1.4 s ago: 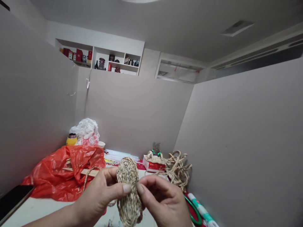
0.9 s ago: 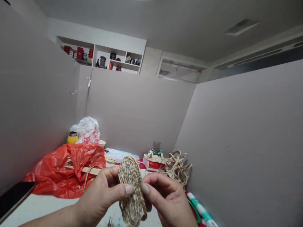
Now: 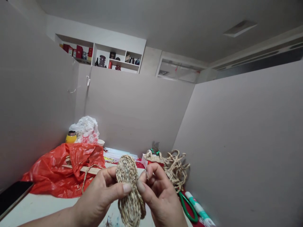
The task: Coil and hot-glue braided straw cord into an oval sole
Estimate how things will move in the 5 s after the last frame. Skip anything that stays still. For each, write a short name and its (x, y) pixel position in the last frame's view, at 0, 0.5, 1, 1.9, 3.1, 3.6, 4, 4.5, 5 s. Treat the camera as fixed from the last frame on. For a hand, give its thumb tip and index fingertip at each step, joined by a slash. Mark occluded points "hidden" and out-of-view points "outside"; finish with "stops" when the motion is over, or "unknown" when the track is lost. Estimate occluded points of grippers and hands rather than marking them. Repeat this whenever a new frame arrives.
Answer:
oval braided straw sole: (130, 190) (128, 185) (130, 189) (126, 178) (136, 172) (130, 180) (130, 181) (123, 173) (141, 221)
left hand: (135, 186)/(139, 184) (132, 180)/(138, 174) (135, 186)/(141, 180) (130, 174)/(133, 168) (114, 157)/(119, 161) (127, 184)/(135, 167) (129, 183)/(134, 174) (120, 168)/(129, 169) (140, 213)/(149, 224)
right hand: (139, 179)/(148, 181) (143, 178)/(143, 184) (137, 187)/(140, 185) (138, 175)/(132, 174) (141, 189)/(134, 188) (136, 198)/(126, 195) (134, 198)/(122, 194) (154, 184)/(141, 185) (148, 212)/(142, 186)

